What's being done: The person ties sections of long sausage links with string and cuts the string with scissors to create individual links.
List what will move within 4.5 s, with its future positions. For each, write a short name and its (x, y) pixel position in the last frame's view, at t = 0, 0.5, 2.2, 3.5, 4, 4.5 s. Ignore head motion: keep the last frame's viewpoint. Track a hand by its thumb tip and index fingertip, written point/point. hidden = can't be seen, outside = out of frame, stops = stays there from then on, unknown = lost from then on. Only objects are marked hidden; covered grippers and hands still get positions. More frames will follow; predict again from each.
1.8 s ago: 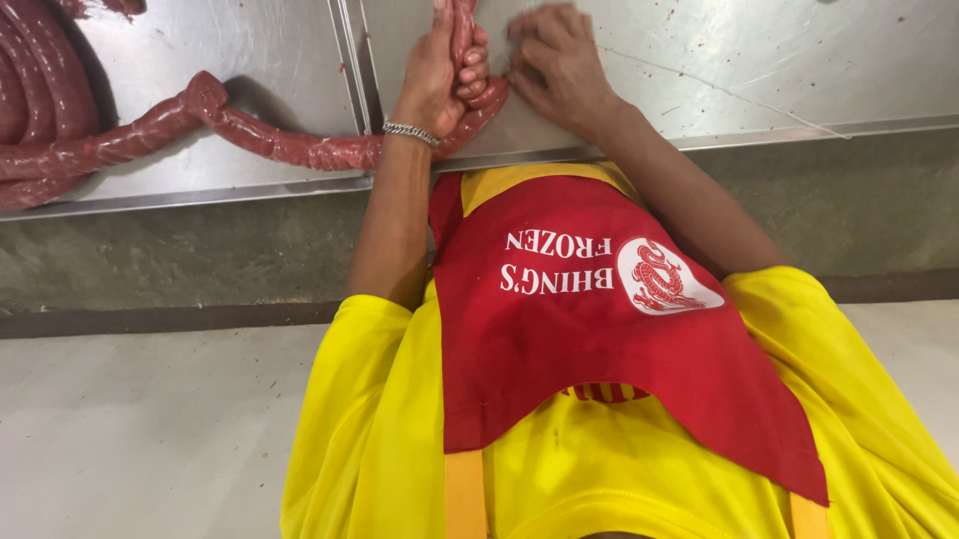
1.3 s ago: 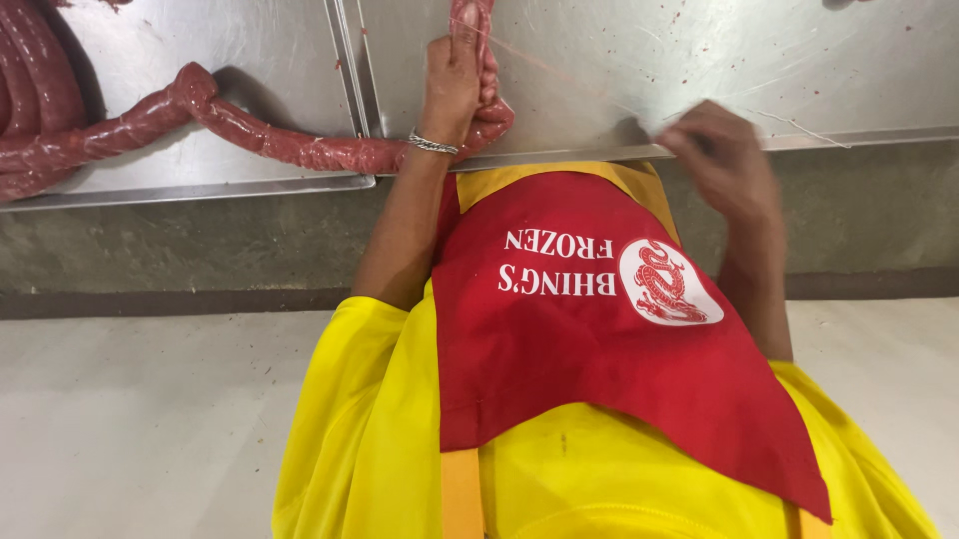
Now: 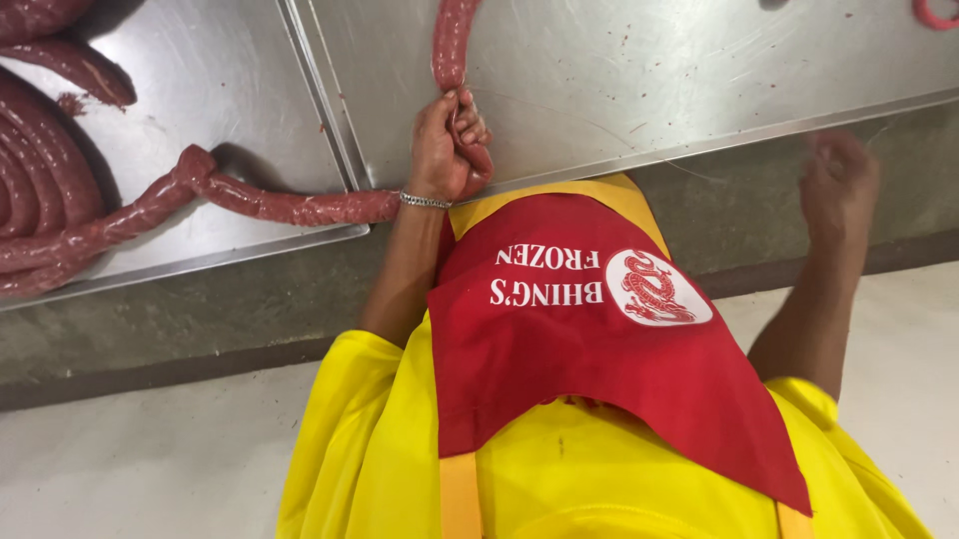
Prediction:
red-handled scissors: (937, 12) (937, 12) (937, 12) (937, 12) (863, 39) (709, 123)
long coiled sausage rope: (270, 205) (262, 205) (254, 216) (269, 192) (258, 203) (271, 179)
pair of curved sausage links: (454, 30) (458, 26) (463, 4) outside outside (451, 19)
thin white string: (599, 132) (818, 90) (743, 103) (637, 184) (510, 162) hidden
left hand: (452, 94)/(464, 104) (456, 110)/(459, 118) (452, 114)/(465, 135) (452, 97)/(449, 87) (421, 110)/(428, 101) (441, 96)/(452, 85)
right hand: (808, 149)/(806, 151) (518, 33)/(520, 1) (523, 35)/(522, 5) (807, 241)/(812, 261) (878, 57)/(907, 30) (699, 150)/(688, 141)

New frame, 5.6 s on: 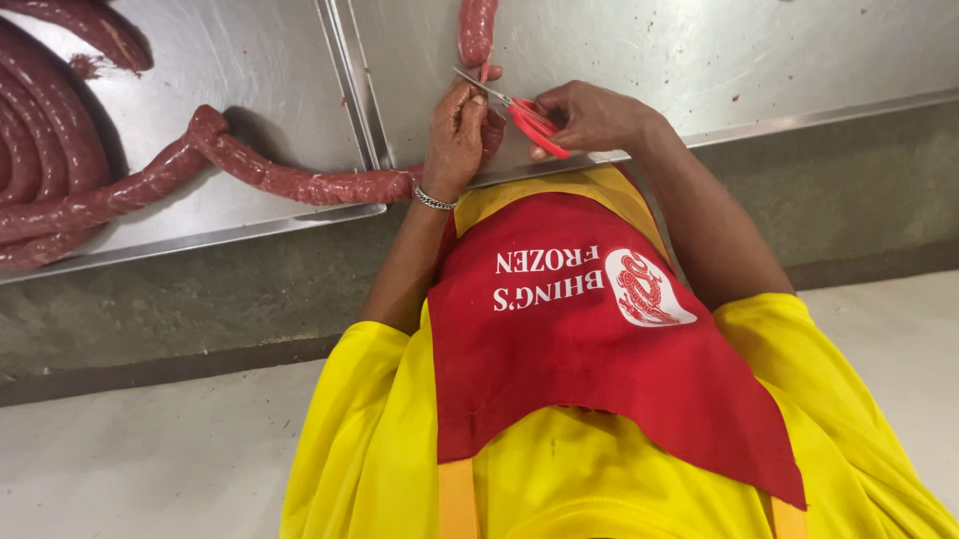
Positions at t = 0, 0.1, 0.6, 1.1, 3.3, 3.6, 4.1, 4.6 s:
red-handled scissors: (520, 114) (519, 109) (642, 78) outside stops
long coiled sausage rope: (277, 180) (275, 177) (274, 176) (293, 150) (279, 100) (285, 91) (360, 35) (373, 86)
pair of curved sausage links: (478, 24) (472, 25) (478, 26) outside hidden hidden hidden hidden
thin white string: (499, 108) (505, 112) (527, 126) (547, 139) hidden hidden hidden (716, 103)
left hand: (474, 97)/(493, 71) (476, 100)/(497, 75) (500, 119)/(503, 124) (468, 92)/(468, 86) (406, 70)/(400, 76) (400, 68)/(403, 78) (494, 54)/(509, 44) (570, 0)/(579, 9)
right hand: (533, 160)/(553, 138) (534, 159)/(558, 133) (671, 94)/(682, 73) outside outside (684, 2)/outside (638, 77)/(623, 77) (790, 113)/(785, 107)

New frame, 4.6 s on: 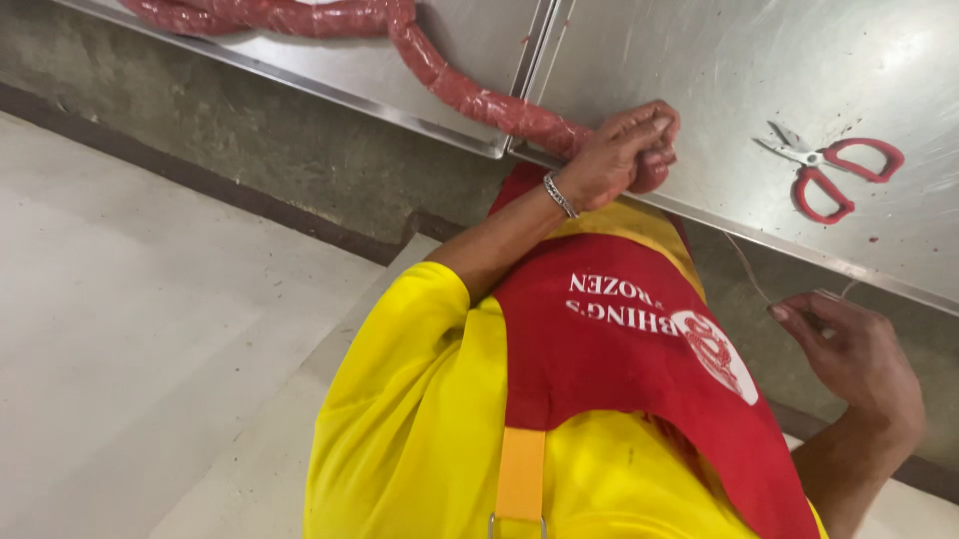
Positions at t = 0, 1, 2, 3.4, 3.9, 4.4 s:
red-handled scissors: (824, 165) (824, 165) (824, 165) (824, 165) (853, 243) (738, 184)
long coiled sausage rope: (472, 102) (488, 122) (475, 128) (472, 147) (468, 132) (465, 120)
thin white string: (746, 269) (721, 196) (714, 186) (737, 143) hidden hidden
left hand: (669, 122)/(673, 133) (713, 189)/(730, 177) (696, 205)/(713, 169) (734, 138)/(748, 134) unknown
right hand: (806, 312)/(805, 304) (735, 212)/(734, 225) (735, 182)/(729, 189) (864, 268)/(908, 248) (812, 249)/(842, 255) (714, 203)/(743, 220)

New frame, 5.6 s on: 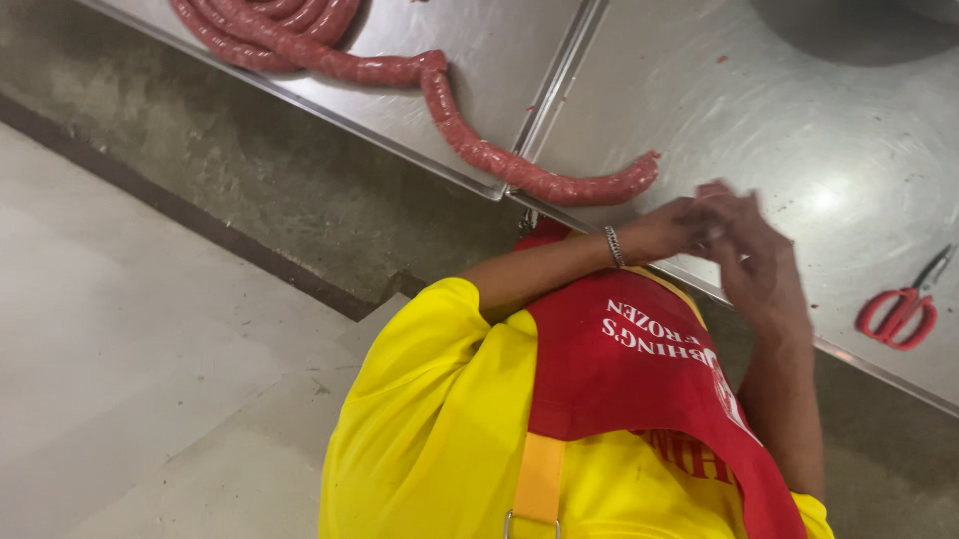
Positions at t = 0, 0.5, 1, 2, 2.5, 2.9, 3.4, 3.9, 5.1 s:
long coiled sausage rope: (487, 156) (487, 156) (487, 156) (487, 156) (487, 156) (487, 156) (514, 169) (527, 157) (557, 111)
thin white string: hidden (719, 234) (714, 254) (719, 236) (777, 252) (809, 247) (850, 241) (854, 255) (854, 255)
left hand: (725, 220)/(734, 217) (719, 219)/(727, 224) (716, 245)/(717, 254) (708, 219)/(702, 227) (703, 257)/(703, 255) (661, 187)/(662, 179) (506, 192)/(495, 133) (478, 109)/(473, 66) (643, 223)/(615, 196)
right hand: (716, 232)/(706, 212) (703, 241)/(704, 233) (707, 262)/(720, 269) (765, 263)/(772, 259) (817, 230)/(825, 182) (901, 198)/(920, 180) (798, 170)/(800, 171) (631, 240)/(645, 194) (791, 208)/(840, 180)

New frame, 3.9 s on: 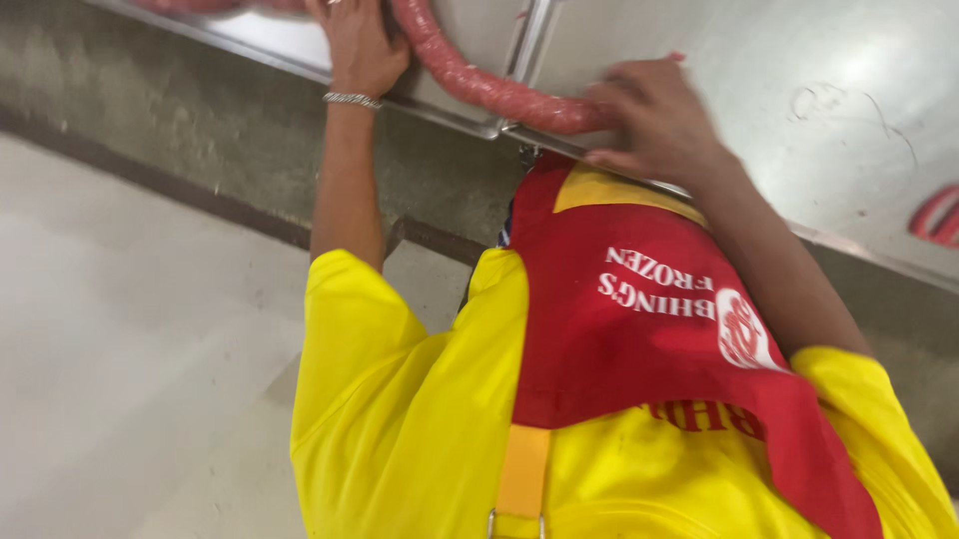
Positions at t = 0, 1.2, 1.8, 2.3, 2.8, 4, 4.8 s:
long coiled sausage rope: (465, 81) (480, 17) outside outside (472, 27) (505, 31) (495, 48)
thin white string: (854, 108) (854, 108) (854, 108) (854, 108) (854, 108) (833, 112) (838, 162)
left hand: (397, 29)/outside (613, 129)/(577, 103) (659, 141)/(634, 103) (635, 160)/(597, 123) (711, 155)/(676, 115) (658, 123)/(654, 115) (668, 82)/(654, 88)
right hand: (605, 151)/(610, 93) (785, 68)/(843, 19) (705, 115)/(729, 86) (687, 105)/(707, 83) (805, 79)/(839, 80) (838, 127)/(877, 103) outside

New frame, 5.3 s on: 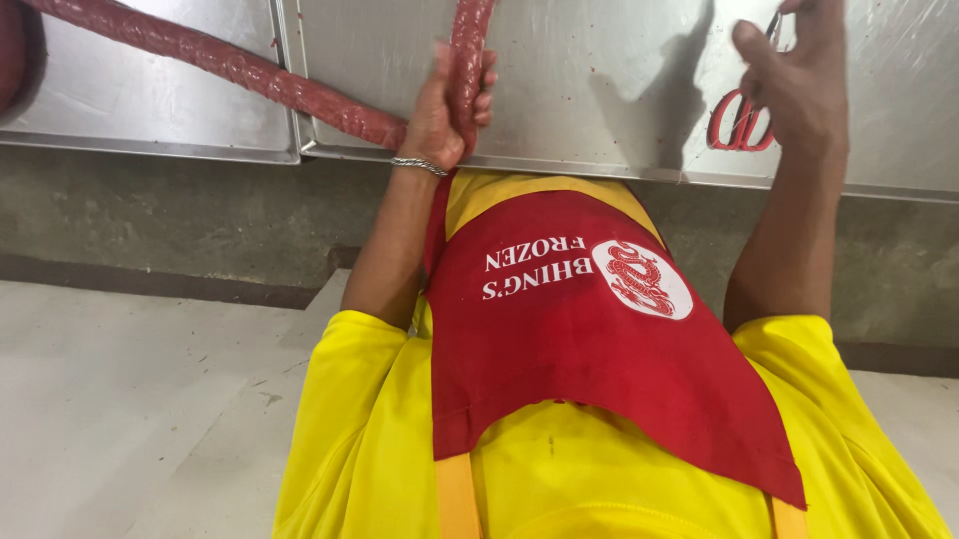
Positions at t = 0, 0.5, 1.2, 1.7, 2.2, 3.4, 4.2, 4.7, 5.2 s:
long coiled sausage rope: (285, 87) (249, 83) (255, 74) (247, 63) (241, 54) (231, 57) (236, 63) (228, 76) (213, 76)
thin white string: hidden hidden (609, 137) (598, 98) (641, 116) (618, 117) (513, 72) (782, 177) (631, 205)
left hand: (435, 46)/(489, 59) (458, 27)/(491, 57) outside/(513, 15) outside/(450, 4) outside/(458, 43) (434, 26)/(450, 63) (422, 20)/(436, 54) (421, 25)/(438, 55) (422, 44)/(421, 64)
right hand: (742, 37)/outside (569, 41)/outside (468, 127)/(457, 84) (433, 80)/(435, 85) (475, 45)/outside (489, 66)/(502, 57) (586, 100)/(582, 113) (836, 177)/(816, 192) (714, 262)/(718, 273)

